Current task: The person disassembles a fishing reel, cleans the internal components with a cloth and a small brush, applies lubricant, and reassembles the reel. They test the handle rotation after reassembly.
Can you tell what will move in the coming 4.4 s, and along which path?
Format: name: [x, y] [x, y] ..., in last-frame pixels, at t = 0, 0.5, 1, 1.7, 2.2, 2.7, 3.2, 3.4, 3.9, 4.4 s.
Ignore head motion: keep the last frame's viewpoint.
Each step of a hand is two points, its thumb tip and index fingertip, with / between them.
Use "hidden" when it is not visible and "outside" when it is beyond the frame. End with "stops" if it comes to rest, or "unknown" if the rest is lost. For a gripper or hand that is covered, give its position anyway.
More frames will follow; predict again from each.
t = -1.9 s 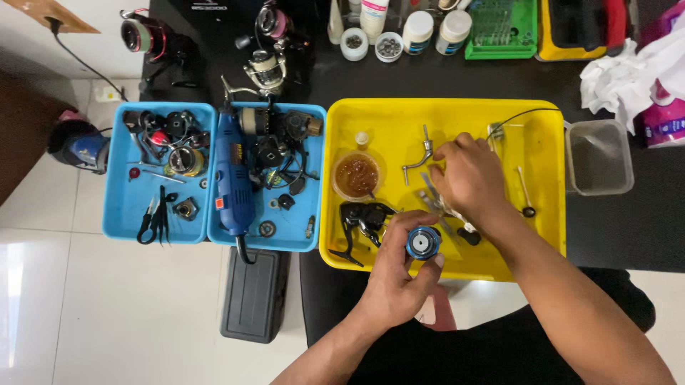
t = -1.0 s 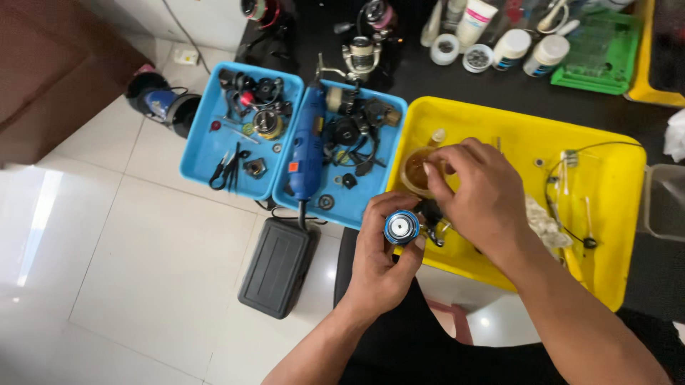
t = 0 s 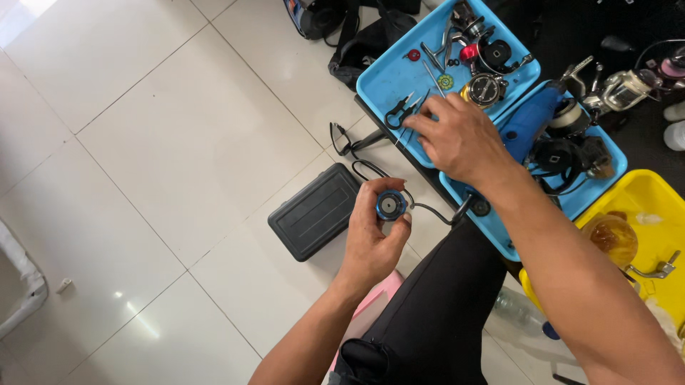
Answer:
blue and black reel spool: [390, 205] [391, 204] [402, 198] [416, 200] [405, 191] [389, 181] [384, 183] [383, 182] [471, 233] [628, 364]
thin black tweezers: [414, 115] [414, 137] [449, 156] [449, 159] [457, 137] [419, 133] [432, 138] [438, 140] [452, 145] [452, 145]
black tweezers with white tips: [399, 111] [399, 111] [399, 111] [399, 111] [399, 111] [399, 111] [393, 119] [405, 112] [497, 206] [657, 326]
left hand: [405, 215]/[401, 186] [406, 217]/[404, 188] [418, 206]/[408, 163] [432, 211]/[426, 147] [419, 205]/[401, 141] [403, 191]/[389, 144] [399, 191]/[385, 148] [399, 190]/[386, 147] [478, 256]/[502, 200] [614, 383]/outside
right hand: [419, 138]/[412, 123] [412, 140]/[413, 130] [431, 157]/[433, 155] [438, 170]/[444, 157] [451, 146]/[458, 130] [422, 138]/[426, 127] [400, 134]/[399, 124] [412, 130]/[412, 126] [502, 245]/[505, 230] [635, 342]/[653, 301]

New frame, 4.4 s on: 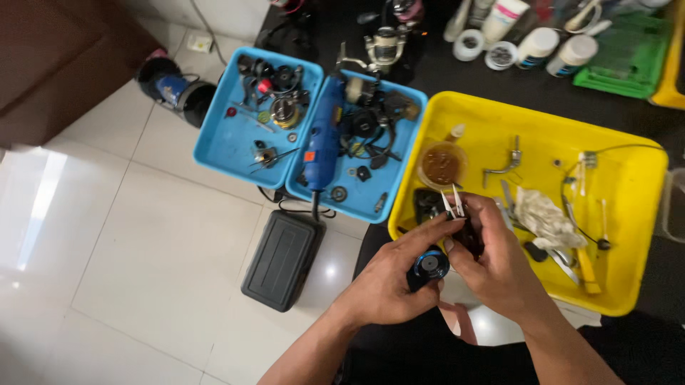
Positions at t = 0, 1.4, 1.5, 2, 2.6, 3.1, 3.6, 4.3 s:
blue and black reel spool: [429, 266] [527, 242] [517, 236] [492, 228] [492, 227] [486, 222] [496, 221] [502, 220]
black tweezers with white tips: [460, 219] [622, 261] [621, 244] [532, 165] [530, 170] [541, 172] [536, 179] [552, 180]
left hand: [429, 287]/[455, 220] [526, 261]/[547, 196] [518, 255]/[535, 196] [497, 247]/[505, 188] [498, 244]/[505, 186] [494, 238]/[502, 187] [510, 233]/[517, 197] [519, 230]/[523, 195]
right hand: [449, 242]/[450, 200] [587, 257]/[599, 246] [592, 238]/[596, 235] [521, 174]/[528, 178] [528, 181]/[535, 179] [533, 185]/[540, 178] [536, 188]/[537, 180] [537, 187]/[544, 181]

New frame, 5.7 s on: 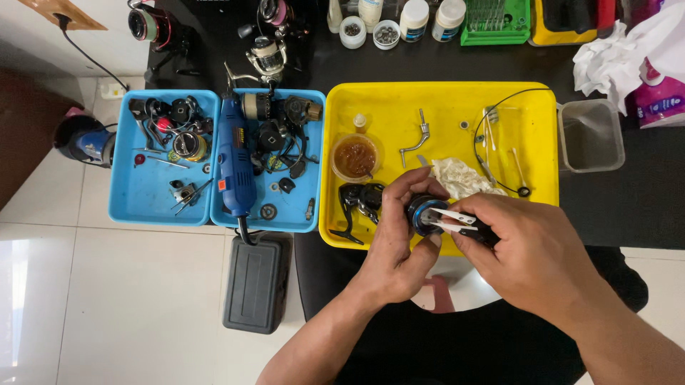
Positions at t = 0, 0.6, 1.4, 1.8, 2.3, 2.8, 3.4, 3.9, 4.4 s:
black tweezers with white tips: [469, 226] [472, 226] [485, 218] [479, 213] [475, 205] [479, 201] [490, 198] [474, 203] [462, 208]
left hand: [429, 234]/[425, 175] [423, 215]/[431, 191] [434, 232]/[430, 180] [431, 233]/[434, 179] [434, 221]/[431, 176] [435, 221]/[434, 175] [432, 218]/[430, 176] [436, 221]/[432, 178] [425, 224]/[420, 178]
right hand: [456, 236]/[453, 215] [457, 229]/[447, 212] [453, 226]/[464, 203] [447, 223]/[466, 197] [445, 212]/[463, 189] [444, 218]/[461, 187] [456, 206]/[473, 190] [458, 226]/[463, 195] [441, 222]/[447, 207]

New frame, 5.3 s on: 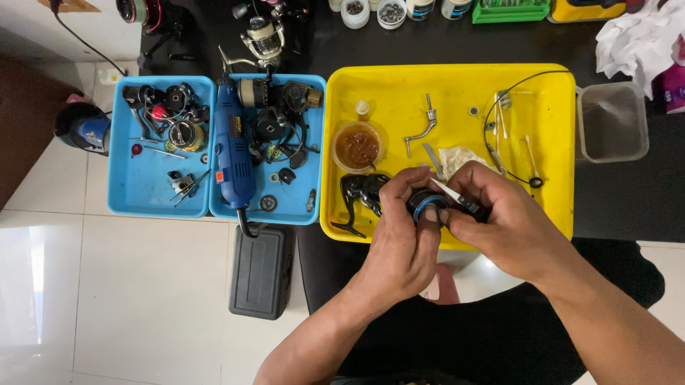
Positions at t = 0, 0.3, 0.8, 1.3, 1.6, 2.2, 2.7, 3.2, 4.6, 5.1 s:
blue and black reel spool: [428, 206] [429, 209] [439, 218] [441, 214] [415, 201] [365, 222] [325, 221] [329, 216] [349, 207] [356, 207]
black tweezers with white tips: [463, 201] [471, 204] [504, 231] [515, 204] [519, 129] [458, 110] [468, 114] stops
small black-handled brush: [372, 166] [372, 166] [372, 166] [372, 166] [372, 166] [372, 166] [367, 163] [382, 138] [381, 199] [387, 201]
left hand: [427, 212]/[419, 172] [433, 216]/[421, 168] [442, 242]/[431, 172] [452, 235]/[439, 170] [430, 218]/[409, 176] [383, 239]/[363, 202] [344, 233]/[322, 203] [349, 228]/[326, 197] [371, 224]/[351, 186] [377, 227]/[356, 186]
right hand: [445, 220]/[453, 208] [451, 215]/[457, 204] [486, 244]/[494, 214] [493, 211]/[501, 184] [503, 130]/[518, 114] [446, 123]/[456, 97] [368, 167]/[367, 161] [378, 140]/[373, 135] [386, 201]/[383, 194] [392, 207]/[390, 199]

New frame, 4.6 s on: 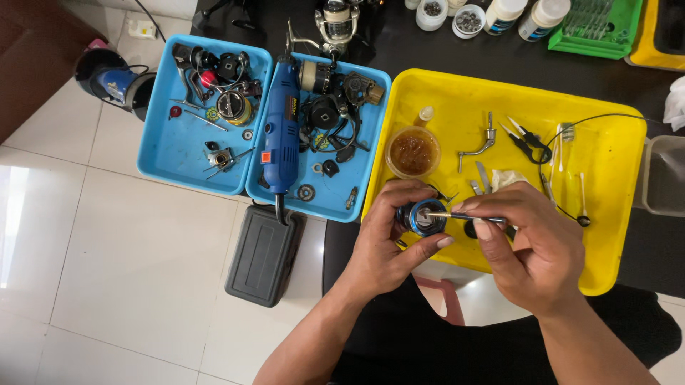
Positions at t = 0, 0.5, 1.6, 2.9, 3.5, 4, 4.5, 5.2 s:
blue and black reel spool: [425, 217] [432, 218] [427, 212] [445, 246] [449, 247] [444, 246] [462, 247] [448, 248]
small black-handled brush: [467, 216] [477, 220] [517, 188] [510, 223] [513, 223] [530, 227] hidden hidden
left hand: [447, 239]/[430, 195] [453, 243]/[436, 197] [443, 231]/[432, 195] [475, 261]/[465, 222] [479, 262]/[471, 223] [474, 260]/[466, 223] [491, 260]/[490, 222] [474, 261]/[472, 225]
right hand: [478, 220]/[470, 211] [487, 228]/[479, 218] [554, 187]/[543, 182] [522, 225]/[515, 220] [525, 223]/[518, 217] [537, 221]/[528, 217] [492, 232]/[492, 224] [482, 238]/[483, 224]

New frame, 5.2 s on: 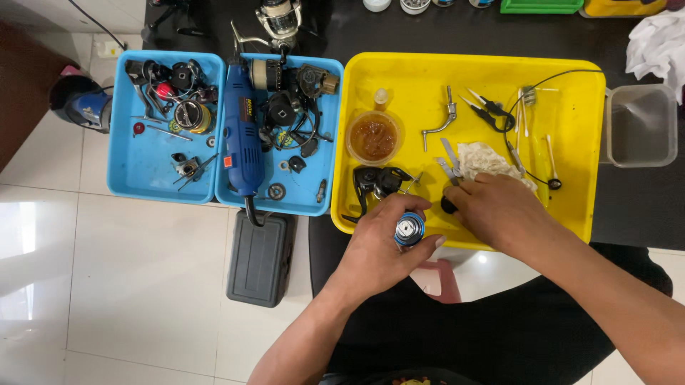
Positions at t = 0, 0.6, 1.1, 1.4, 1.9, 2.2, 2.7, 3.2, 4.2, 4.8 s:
blue and black reel spool: [408, 229] [409, 227] [420, 248] [426, 250] [439, 254] [436, 253] [436, 249] [432, 247] stops
small black-handled brush: hidden hidden [483, 256] [557, 239] [525, 237] [531, 235] [531, 242] [529, 250] [534, 244] [555, 247]
round black drag knob: [449, 204] [456, 216] [454, 249] [458, 253] [470, 262] [468, 262] [466, 256] [462, 254] stops
left hand: [435, 238]/[429, 203] [441, 231]/[441, 204] [444, 259]/[452, 235] [446, 267]/[475, 243] [455, 276]/[483, 248] [453, 276]/[481, 248] [452, 269]/[482, 246] [448, 267]/[476, 242] [446, 267]/[475, 244] [443, 266]/[472, 245]
right hand: [457, 214]/[456, 200] [467, 233]/[455, 205] [470, 270]/[457, 236] [540, 231]/[571, 204] [519, 231]/[544, 205] [529, 228]/[553, 206] [535, 244]/[561, 217] [533, 256]/[553, 229] [543, 243]/[554, 217] [560, 250]/[568, 223]

